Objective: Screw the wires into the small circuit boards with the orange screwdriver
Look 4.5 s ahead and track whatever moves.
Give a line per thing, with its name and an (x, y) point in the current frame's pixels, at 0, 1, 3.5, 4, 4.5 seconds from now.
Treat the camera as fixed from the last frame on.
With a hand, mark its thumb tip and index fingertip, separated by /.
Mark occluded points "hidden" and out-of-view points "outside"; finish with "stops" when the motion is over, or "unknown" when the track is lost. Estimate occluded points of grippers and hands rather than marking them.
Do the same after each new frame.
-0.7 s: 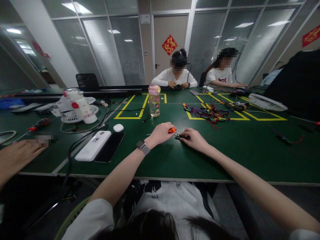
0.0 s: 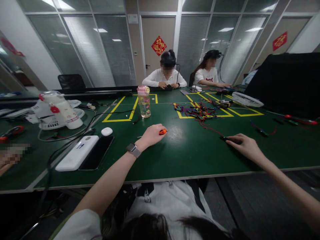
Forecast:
small circuit board with wires: (230, 139) (261, 130) (274, 131) stops
small circuit board with wires: hidden hidden (210, 116) (215, 116) (217, 114)
right hand: (227, 141)/(227, 140) (254, 131)/(258, 132) (211, 118)/(209, 117) (215, 118)/(214, 118) (217, 116)/(215, 116)

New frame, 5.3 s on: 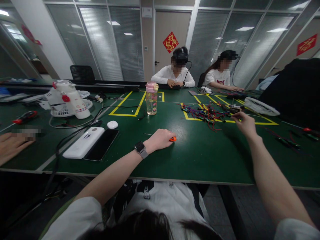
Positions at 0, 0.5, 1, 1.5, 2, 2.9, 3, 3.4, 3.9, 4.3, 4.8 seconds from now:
orange-handled screwdriver: (171, 139) (171, 136) (161, 113) (168, 124) (170, 125) (172, 126) stops
small circuit board with wires: (237, 117) (201, 122) (170, 143) stops
left hand: (171, 140)/(174, 140) (174, 137)/(174, 136) (163, 115)/(166, 109) (173, 118)/(169, 112) (175, 120)/(171, 114) (173, 118)/(178, 113) (173, 118)/(178, 113) (173, 118)/(177, 114) (176, 120)/(182, 117) (178, 121)/(180, 117) (175, 116)/(180, 114)
right hand: (231, 118)/(232, 117) (202, 123)/(202, 124) (172, 145)/(171, 145) (174, 145)/(171, 145) (174, 145)/(173, 143) (172, 145)/(171, 145) stops

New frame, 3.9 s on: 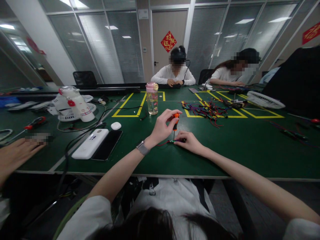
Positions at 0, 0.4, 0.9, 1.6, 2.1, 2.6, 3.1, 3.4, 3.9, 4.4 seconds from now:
left hand: (177, 118)/(182, 114) (178, 118)/(180, 115) (175, 113)/(180, 112) (176, 114)/(182, 111) (170, 113)/(176, 110) (175, 117)/(177, 113) (176, 117)/(179, 113) (176, 117)/(180, 113) (174, 116)/(180, 112) (174, 115)/(180, 112)

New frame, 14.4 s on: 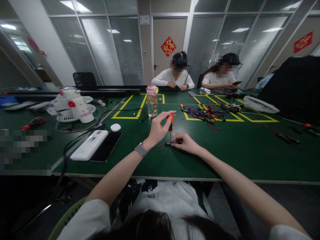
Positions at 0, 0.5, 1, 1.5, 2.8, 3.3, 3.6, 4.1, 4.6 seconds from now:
left hand: (172, 117)/(177, 113) (168, 115)/(175, 112) (173, 118)/(177, 115) (174, 119)/(174, 119) (172, 119)/(178, 114) (171, 118)/(176, 112) (172, 118)/(175, 112) (172, 117)/(177, 115) (172, 118)/(177, 112)

